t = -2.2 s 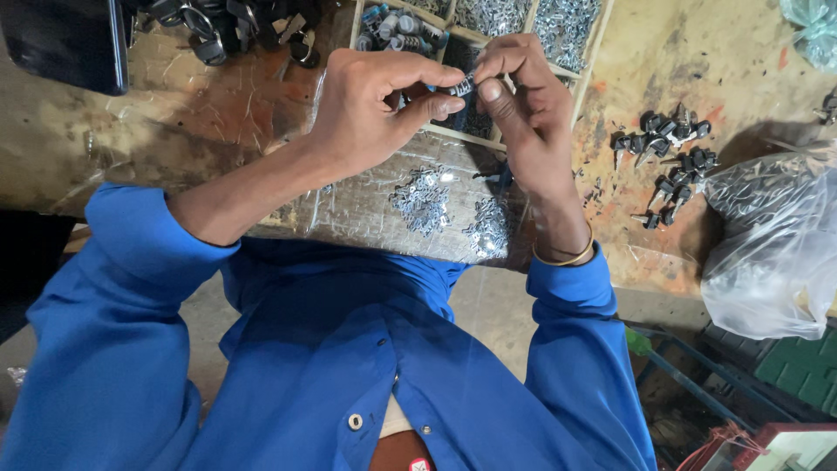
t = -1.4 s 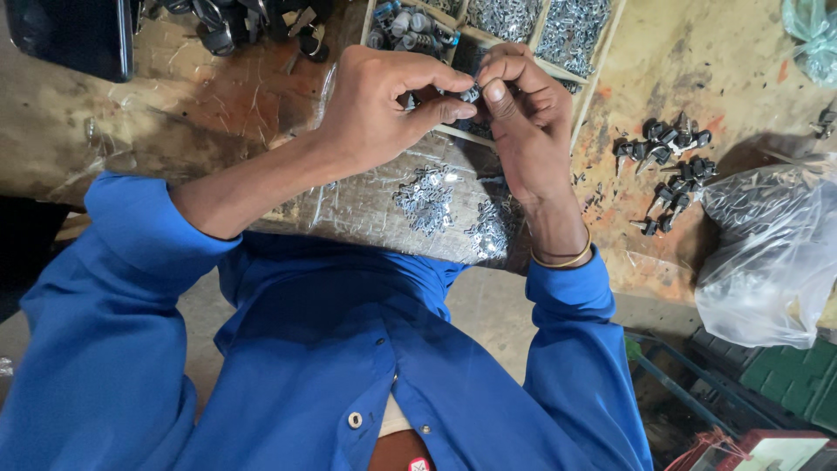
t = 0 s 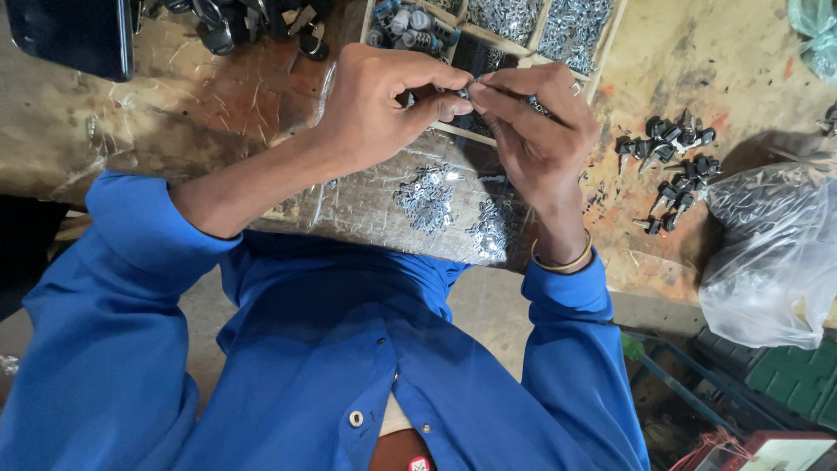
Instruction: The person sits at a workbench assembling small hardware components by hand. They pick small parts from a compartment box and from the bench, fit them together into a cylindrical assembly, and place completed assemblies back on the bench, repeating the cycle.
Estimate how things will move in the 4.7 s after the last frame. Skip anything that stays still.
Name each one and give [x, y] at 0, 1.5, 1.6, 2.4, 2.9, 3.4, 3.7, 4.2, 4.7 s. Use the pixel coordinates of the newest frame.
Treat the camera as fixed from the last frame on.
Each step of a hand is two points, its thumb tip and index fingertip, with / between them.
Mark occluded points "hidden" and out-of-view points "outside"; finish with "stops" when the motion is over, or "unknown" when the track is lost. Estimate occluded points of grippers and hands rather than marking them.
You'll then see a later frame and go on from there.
blue-capped lock cylinder: [464, 93] [469, 88] [469, 87] [473, 88] [476, 84] stops
right hand: [471, 100]/[478, 88] [488, 83]/[492, 72] [487, 84]/[490, 72] [487, 85]/[487, 75] [501, 78]/[500, 71] [484, 91]/[479, 63] [497, 94]/[498, 74] [494, 89]/[500, 81] [520, 91]/[514, 57]

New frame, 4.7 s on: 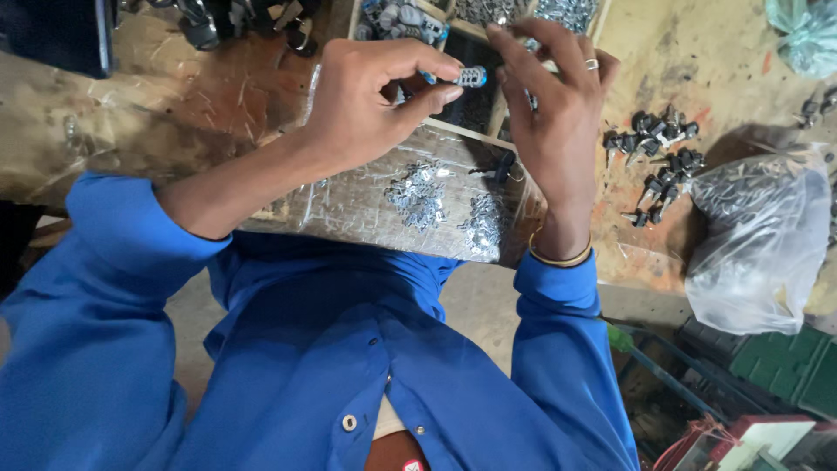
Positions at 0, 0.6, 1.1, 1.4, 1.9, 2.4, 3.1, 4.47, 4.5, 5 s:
blue-capped lock cylinder: [467, 77] [458, 64] [389, 187] [390, 241] [400, 241] [403, 241] [406, 242] [379, 236] [373, 235] [298, 219]
left hand: [454, 89]/[454, 69] [433, 78]/[436, 65] [377, 190]/[371, 181] [379, 252]/[376, 232] [393, 253]/[391, 236] [399, 251]/[397, 233] [399, 257]/[397, 244] [368, 249]/[367, 236] [363, 248]/[362, 235] [294, 234]/[284, 220]
right hand: [509, 86]/[503, 52] [495, 191]/[506, 185] [441, 257]/[470, 228] [435, 259]/[440, 253] [445, 249]/[454, 252] [422, 251]/[426, 244] [414, 253]/[425, 247] [386, 247]/[391, 236] [383, 247]/[387, 233] [332, 223]/[346, 187]

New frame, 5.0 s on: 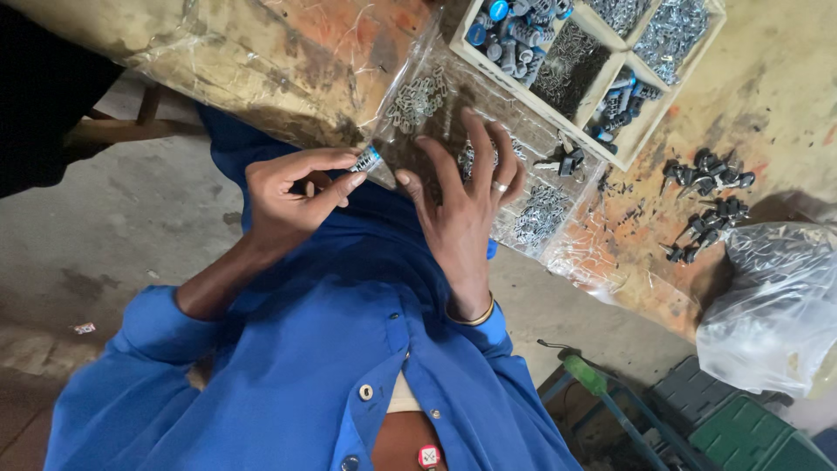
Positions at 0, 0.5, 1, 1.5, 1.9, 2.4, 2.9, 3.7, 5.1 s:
blue-capped lock cylinder: [365, 161] [388, 176] [432, 200] [437, 203] [441, 211] [433, 200] [431, 192] [437, 198] [431, 194]
left hand: [356, 175]/[352, 158] [377, 192]/[375, 176] [419, 213]/[420, 194] [423, 214]/[426, 195] [426, 220]/[432, 209] [419, 214]/[422, 195] [418, 206]/[419, 189] [429, 204]/[434, 189] [415, 208]/[419, 189]
right hand: [397, 173]/[422, 141] [422, 211]/[429, 198] [472, 210]/[477, 200] [446, 211]/[464, 192] [441, 235]/[449, 221] [475, 246]/[509, 228] [467, 239]/[476, 245] [436, 213]/[446, 211] [436, 209]/[464, 194]

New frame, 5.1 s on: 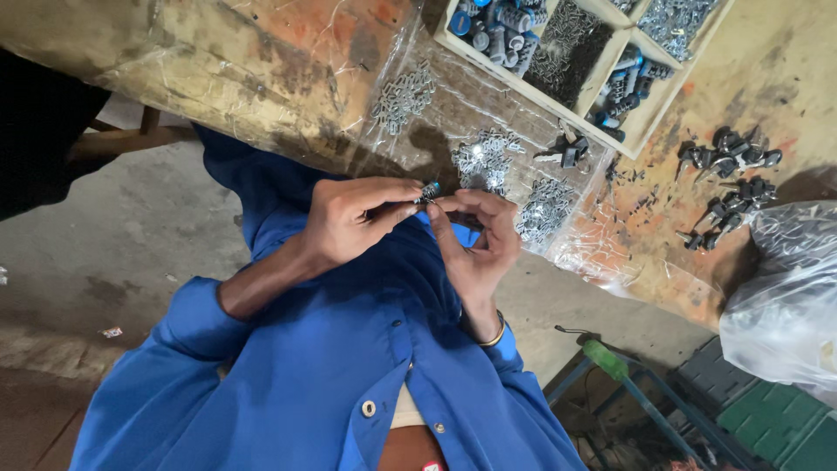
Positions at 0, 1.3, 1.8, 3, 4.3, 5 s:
blue-capped lock cylinder: [426, 194] [420, 188] [420, 186] [424, 203] [441, 209] [439, 212]
black-headed key pair: [569, 150] [569, 150] [569, 150] [572, 150] [468, 214] [469, 219]
left hand: [411, 209]/[414, 190] [407, 200]/[405, 182] [411, 203]/[407, 183] [427, 214]/[431, 189] [436, 210]/[401, 197] [433, 212]/[390, 202]
right hand: [433, 209]/[461, 193] [442, 221]/[453, 210] [435, 207]/[446, 200] [562, 164]/[585, 143] [450, 223]/[471, 220] [448, 223]/[476, 227]

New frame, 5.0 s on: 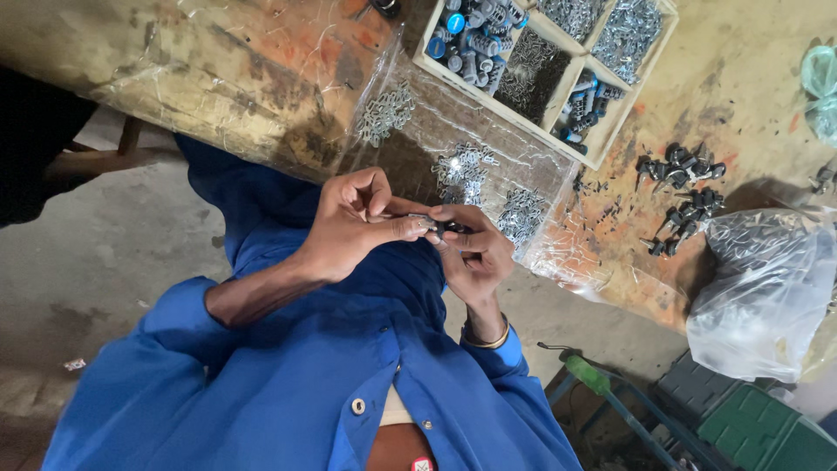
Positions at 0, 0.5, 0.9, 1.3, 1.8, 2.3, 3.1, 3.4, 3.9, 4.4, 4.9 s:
blue-capped lock cylinder: [420, 221] [422, 223] [417, 223] [410, 218] [453, 319] hidden hidden hidden hidden hidden hidden
black-headed key pair: [449, 228] [452, 231] [447, 229] [455, 233] [478, 305] hidden hidden hidden hidden hidden hidden
pile of black-headed keys: [683, 192] [683, 192] [683, 192] [683, 192] [683, 192] [684, 188] [673, 191] [636, 187] [634, 177] [633, 183] [638, 178]
left hand: [414, 221]/[373, 212] [419, 224]/[382, 210] [411, 225]/[369, 211] [404, 220]/[358, 206] [405, 301]/[381, 270] [408, 259]/[402, 237] [564, 119]/[576, 101] [558, 100]/[579, 96] [558, 104]/[568, 111] [577, 126]/[587, 128] [570, 109]/[585, 119]
right hand: [429, 233]/[456, 235] [432, 236]/[457, 239] [433, 236]/[456, 236] [455, 236]/[460, 227] [501, 267]/[483, 250] [688, 199]/[739, 181] [736, 145]/[783, 119] [690, 189]/[708, 163] [646, 197]/[673, 175] [670, 150]/[683, 146] [671, 203]/[673, 202]

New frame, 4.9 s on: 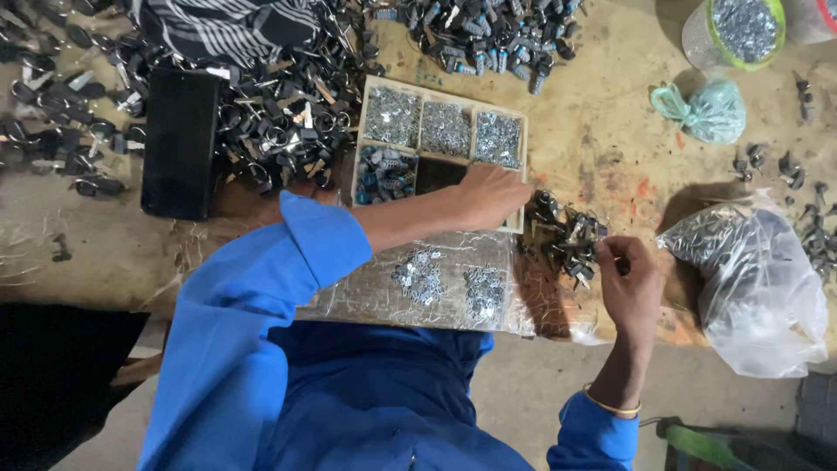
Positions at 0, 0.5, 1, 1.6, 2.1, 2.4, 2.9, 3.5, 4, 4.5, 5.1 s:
black-headed key pair: hidden hidden hidden [517, 246] [511, 244] [501, 242] [520, 246] [500, 251] [493, 241] [476, 245] [472, 247]
left hand: [489, 198]/[505, 200] [506, 201]/[510, 202] [500, 200]/[514, 194] [421, 196]/[417, 181] [440, 190]/[439, 170] [435, 194]/[433, 175] [435, 194]/[432, 176] [441, 194]/[438, 176] [440, 195]/[439, 176] [441, 194]/[439, 176] [429, 191]/[432, 175]
right hand: [600, 236]/[604, 234] [581, 246]/[590, 250] [571, 245]/[580, 255] [524, 250]/[536, 262] [504, 245]/[520, 260] [514, 250]/[523, 255] [513, 252]/[531, 263] [497, 250]/[515, 260] [489, 248]/[508, 235] [479, 250]/[486, 241] [465, 201]/[469, 186]

